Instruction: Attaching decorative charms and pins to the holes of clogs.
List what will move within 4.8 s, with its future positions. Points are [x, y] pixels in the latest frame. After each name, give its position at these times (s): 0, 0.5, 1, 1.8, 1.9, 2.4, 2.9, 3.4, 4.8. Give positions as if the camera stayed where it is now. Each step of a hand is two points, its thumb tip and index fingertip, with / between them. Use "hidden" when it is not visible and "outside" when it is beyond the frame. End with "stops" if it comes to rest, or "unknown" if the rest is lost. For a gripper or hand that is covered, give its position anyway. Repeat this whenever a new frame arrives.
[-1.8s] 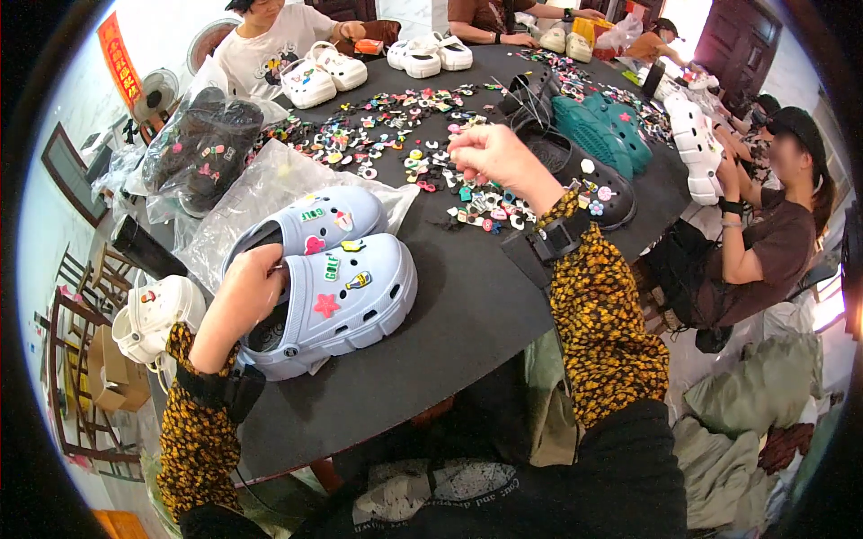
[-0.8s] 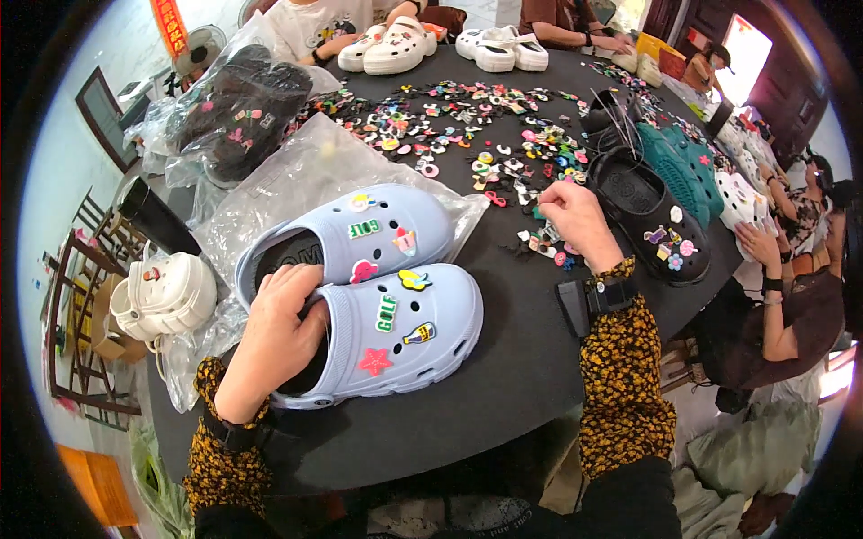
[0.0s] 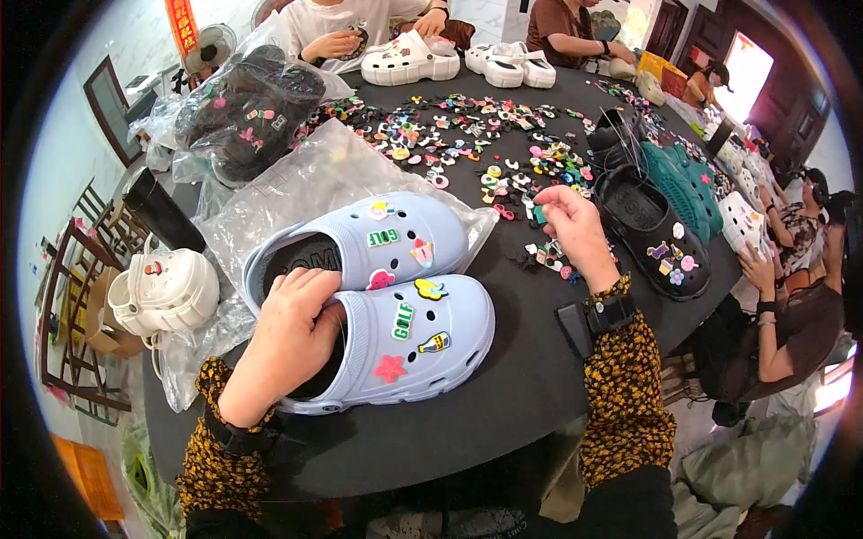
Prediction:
light blue clog with starfish and bottle charms: [395, 341] [396, 340] [398, 340] [395, 341] [391, 342] [395, 342] [398, 343] [399, 342] [405, 358]
teal shoe charm: [539, 214] [540, 213] [539, 211] [524, 208] [520, 208] [500, 190] [427, 220] [430, 202] [425, 219]
left hand: [332, 312]/[334, 295] [334, 309]/[334, 293] [333, 310]/[332, 294] [328, 311]/[332, 289] [327, 311]/[331, 290] [340, 308]/[337, 294] [346, 309]/[343, 294] [346, 311]/[345, 293] [355, 326]/[367, 299]
right hand: [545, 206]/[536, 202] [546, 207]/[536, 201] [538, 205]/[532, 194] [534, 208]/[515, 192] [531, 208]/[513, 193] [509, 193]/[493, 174] [438, 232]/[433, 213] [441, 208]/[437, 199] [450, 232]/[437, 221]

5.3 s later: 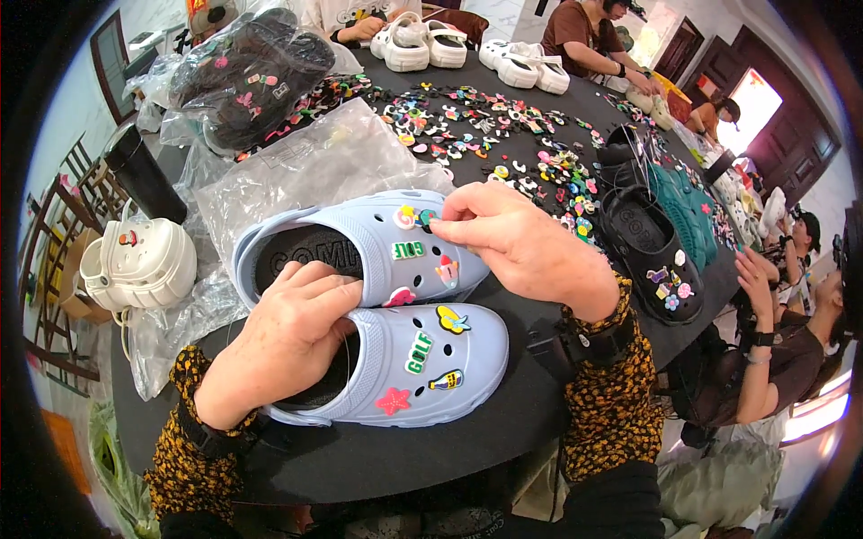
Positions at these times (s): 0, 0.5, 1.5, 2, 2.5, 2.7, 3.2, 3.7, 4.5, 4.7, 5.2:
light blue clog with starfish and bottle charms: [399, 364] [399, 364] [395, 361] [393, 362] [393, 361] [393, 360] [392, 362] [398, 361] [401, 363] [408, 370] [407, 387]
teal shoe charm: [425, 218] [416, 220] [428, 212] [424, 214] [422, 212] [422, 212] [423, 215] [430, 213] [422, 194] stops
blue and yellow shoe charm: hidden hidden hidden hidden hidden hidden [550, 204] [544, 208] [546, 204] [553, 200] [564, 192]
left hand: [344, 325]/[364, 299] [343, 327]/[368, 296] [328, 317]/[347, 293] [321, 314]/[344, 291] unknown
right hand: [466, 243]/[440, 233] [458, 250]/[432, 239] [572, 194]/[563, 182] [583, 211]/[579, 202] [591, 249]/[592, 244] [586, 256]/[590, 246] [563, 214]/[565, 209] [553, 214]/[555, 209] [554, 206]/[558, 203] [560, 203]/[564, 199] [573, 190]/[573, 177]

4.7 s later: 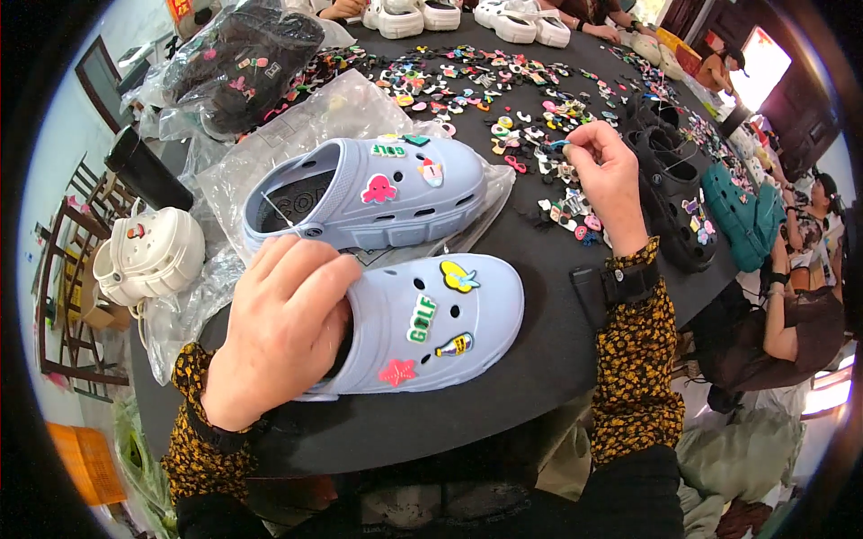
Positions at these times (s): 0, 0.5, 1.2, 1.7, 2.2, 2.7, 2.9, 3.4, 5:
light blue clog with starfish and bottle charms: [409, 325] [406, 343] [397, 363] stops
blue and yellow shoe charm: [558, 144] [569, 134] [399, 314] [406, 308] [399, 311] [393, 312] [394, 312] [400, 301] [407, 300]
left hand: [324, 295]/[346, 270] [338, 335]/[349, 318] [352, 328]/[341, 331] [361, 325]/[349, 330] [361, 328]/[349, 334] [361, 327]/[349, 328] stops
right hand: [567, 147]/[570, 142] [578, 131]/[576, 118] [426, 309]/[411, 298] [435, 296]/[424, 292] [431, 306]/[419, 301] [426, 315]/[419, 310] [431, 321]/[421, 317] [430, 294]/[418, 287] [429, 298]/[422, 290]

